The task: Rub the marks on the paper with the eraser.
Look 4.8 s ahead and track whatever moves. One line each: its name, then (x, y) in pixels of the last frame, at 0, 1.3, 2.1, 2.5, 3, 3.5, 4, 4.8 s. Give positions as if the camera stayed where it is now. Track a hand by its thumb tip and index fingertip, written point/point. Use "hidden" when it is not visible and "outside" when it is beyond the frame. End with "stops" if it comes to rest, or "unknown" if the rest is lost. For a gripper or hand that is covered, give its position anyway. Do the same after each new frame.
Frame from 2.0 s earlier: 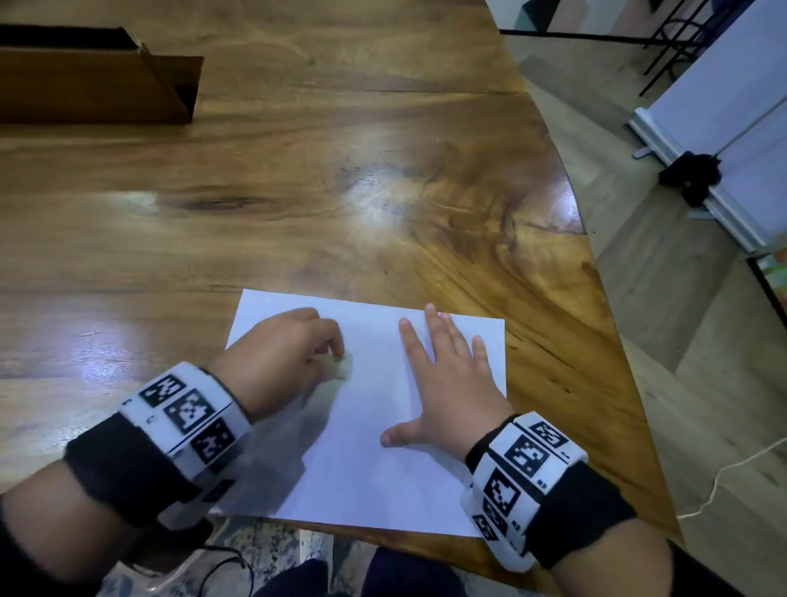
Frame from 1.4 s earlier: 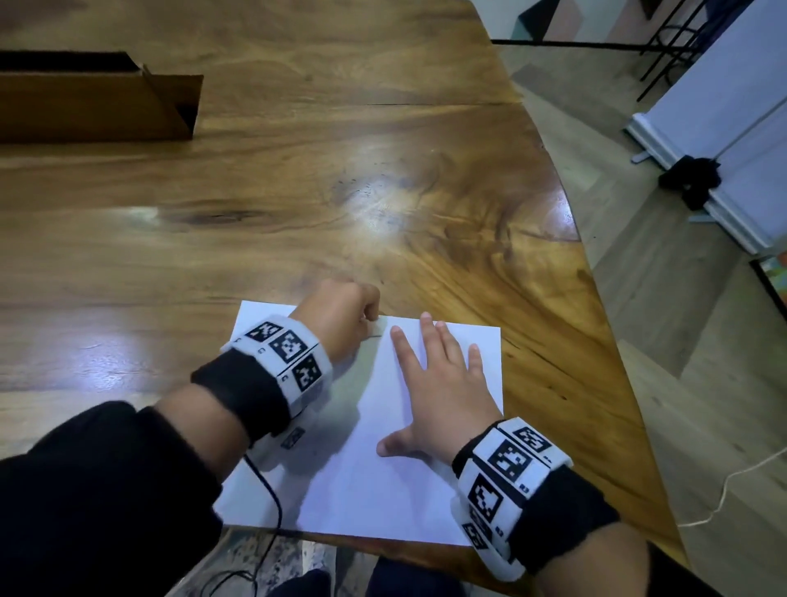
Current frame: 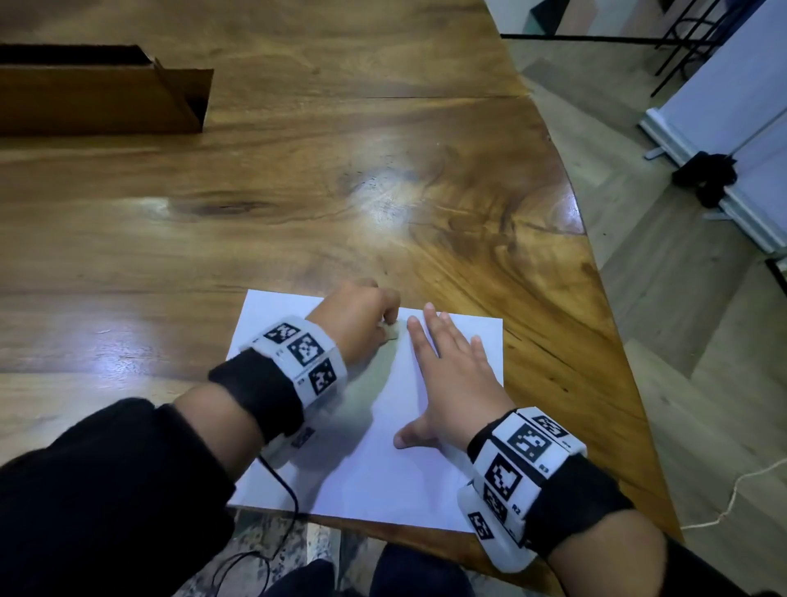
small white eraser: (392, 330) (392, 378) (383, 393) (390, 364) (374, 413) (359, 421) (343, 386) (360, 399)
white sheet of paper: (363, 406) (363, 405) (363, 405) (361, 405) (363, 407) (363, 406) (359, 403) (359, 375)
left hand: (390, 327)/(393, 318) (391, 369)/(391, 368) (381, 381)/(377, 381) (384, 355)/(387, 352) (373, 408)/(371, 412) (373, 426)/(362, 422) (342, 386)/(343, 377) (360, 396)/(363, 396)
right hand: (390, 439)/(413, 310) (390, 434)/(413, 305) (390, 438)/(420, 305) (390, 438)/(420, 307) (390, 441)/(418, 309) (391, 441)/(410, 312) (389, 488)/(394, 345) (388, 454)/(401, 316)

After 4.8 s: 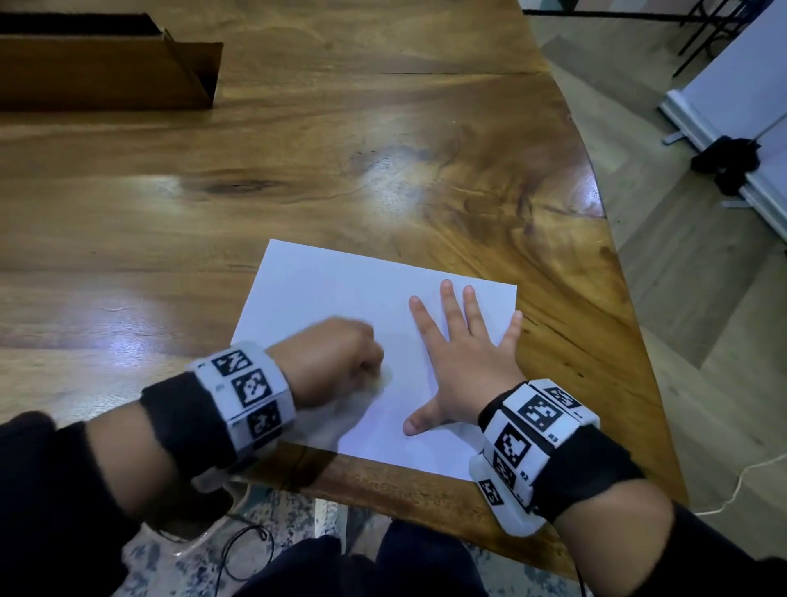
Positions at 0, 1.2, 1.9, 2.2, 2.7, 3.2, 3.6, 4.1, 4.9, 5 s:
small white eraser: (374, 380) (397, 377) (388, 422) (389, 418) (390, 338) (403, 344) (410, 341) (431, 292) (420, 315) (417, 333)
white sheet of paper: (373, 357) (371, 356) (372, 355) (371, 357) (364, 372) stops
left hand: (374, 377)/(376, 377) (391, 367)/(393, 368) (391, 406)/(393, 410) (372, 419)/(367, 414) (399, 338)/(396, 325) (402, 340)/(408, 331) (410, 334)/(414, 328) (427, 288)/(424, 287) (419, 316)/(419, 309) (416, 332)/(413, 331)
right hand: (401, 435)/(415, 298) (402, 432)/(415, 296) (400, 430)/(415, 294) (401, 429)/(416, 293) (397, 427)/(430, 296) (406, 414)/(441, 286) stops

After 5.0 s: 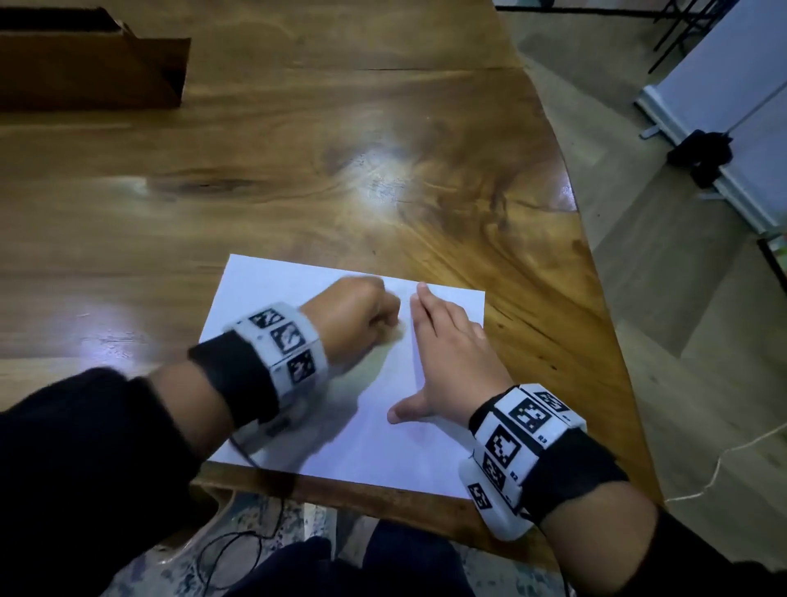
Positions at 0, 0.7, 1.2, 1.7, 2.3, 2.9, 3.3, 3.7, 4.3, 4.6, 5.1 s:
small white eraser: (392, 331) (360, 393) (353, 385) (382, 401) (379, 418) (379, 418) (368, 415) (351, 432) (393, 347) (409, 310) (399, 340)
left hand: (391, 330)/(388, 329) (360, 396)/(358, 397) (355, 391)/(347, 391) (374, 393)/(370, 398) (383, 412)/(378, 415) (389, 414)/(379, 418) (363, 402)/(364, 404) (337, 415)/(354, 417) (392, 345)/(395, 337) (407, 307)/(410, 305) (395, 332)/(396, 330)
right hand: (383, 414)/(413, 285) (382, 415)/(413, 286) (381, 416)/(412, 288) (390, 429)/(413, 291) (389, 429)/(414, 290) (389, 429)/(413, 289) (387, 427)/(414, 288) (399, 406)/(425, 285) stops

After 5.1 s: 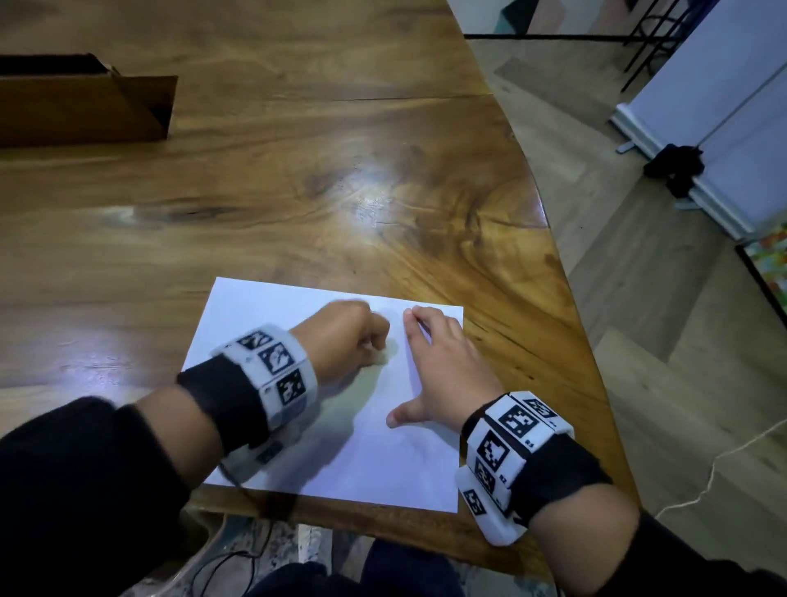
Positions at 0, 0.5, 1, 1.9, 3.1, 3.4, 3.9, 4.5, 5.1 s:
small white eraser: (379, 356) (371, 400) (378, 370) (409, 314) (408, 331) (411, 325) (400, 354) (355, 445) (379, 423)
left hand: (375, 348)/(377, 347) (366, 390)/(370, 393) (370, 363)/(380, 359) (407, 309)/(408, 302) (406, 328)/(408, 324) (405, 322)/(409, 316) (394, 348)/(397, 349) (337, 453)/(337, 453) (374, 417)/(381, 414)
right hand: (378, 416)/(402, 301) (379, 416)/(405, 300) (395, 411)/(428, 302) (393, 407)/(428, 302) (393, 409)/(428, 302) (393, 407)/(428, 302) (394, 410)/(429, 303) (395, 413)/(428, 306) (394, 460)/(424, 334)

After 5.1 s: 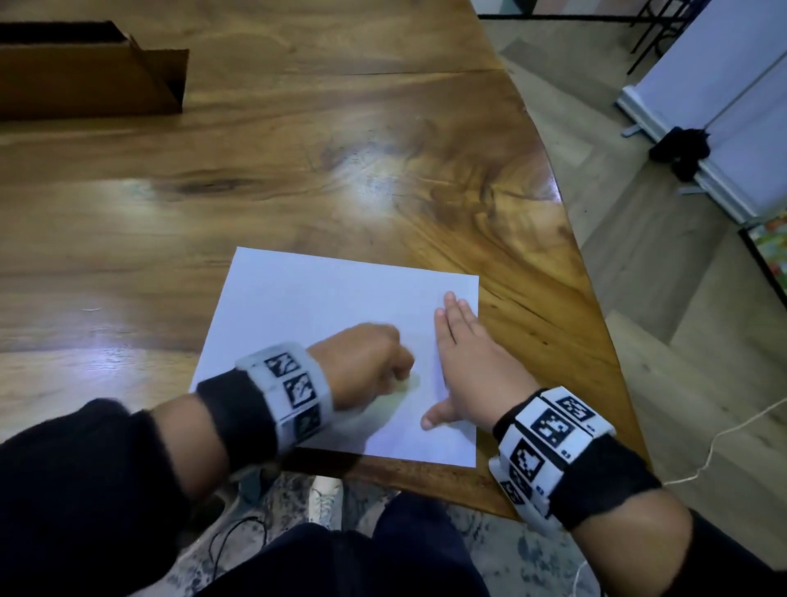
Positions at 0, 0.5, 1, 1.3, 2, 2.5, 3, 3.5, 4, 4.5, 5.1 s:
small white eraser: (400, 384) (369, 436) (393, 396) (397, 426) (414, 391) (398, 399) (409, 339) (424, 296) (420, 308) (391, 302) (421, 332)
white sheet of paper: (339, 354) (338, 353) (338, 352) (337, 352) (339, 354) (334, 355) (325, 357) stops
left hand: (395, 378)/(401, 376) (363, 434)/(368, 442) (390, 394)/(391, 395) (404, 422)/(385, 428) (415, 385)/(418, 382) (395, 392)/(400, 394) (397, 334)/(410, 328) (427, 297)/(428, 291) (422, 303)/(422, 299) (391, 300)/(397, 295) (417, 327)/(424, 323)
right hand: (414, 418)/(441, 301) (414, 417)/(440, 299) (413, 417)/(439, 299) (412, 417)/(440, 298) (415, 418)/(439, 299) (405, 420)/(434, 300) (420, 403)/(452, 282) (419, 403)/(453, 282) (418, 405)/(452, 283) (420, 410)/(438, 288) (420, 410)/(438, 287)

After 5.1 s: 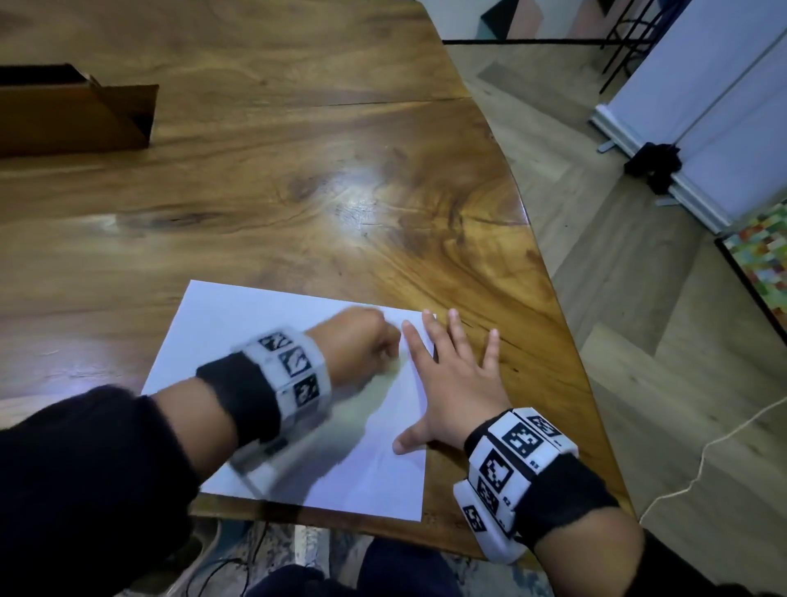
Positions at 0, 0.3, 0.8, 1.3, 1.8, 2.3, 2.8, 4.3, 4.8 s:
small white eraser: (390, 364) (370, 426) (410, 325) (379, 401) (380, 419) (353, 448) (402, 400) (417, 412) (361, 431)
white sheet of paper: (290, 396) (287, 400) (287, 394) (290, 376) stops
left hand: (385, 360)/(392, 355) (369, 420)/(368, 426) (408, 324)/(409, 318) (379, 396)/(385, 388) (377, 412)/(382, 409) (354, 443)/(362, 439) (400, 394)/(405, 389) (420, 403)/(426, 400) (366, 430)/(362, 431)
right hand: (390, 447)/(407, 317) (387, 448)/(411, 316) (385, 447)/(423, 312) (387, 420)/(412, 303) (383, 455)/(408, 316) (385, 459)/(409, 319) (385, 458)/(410, 319) (402, 473)/(408, 321) (403, 473)/(409, 321)

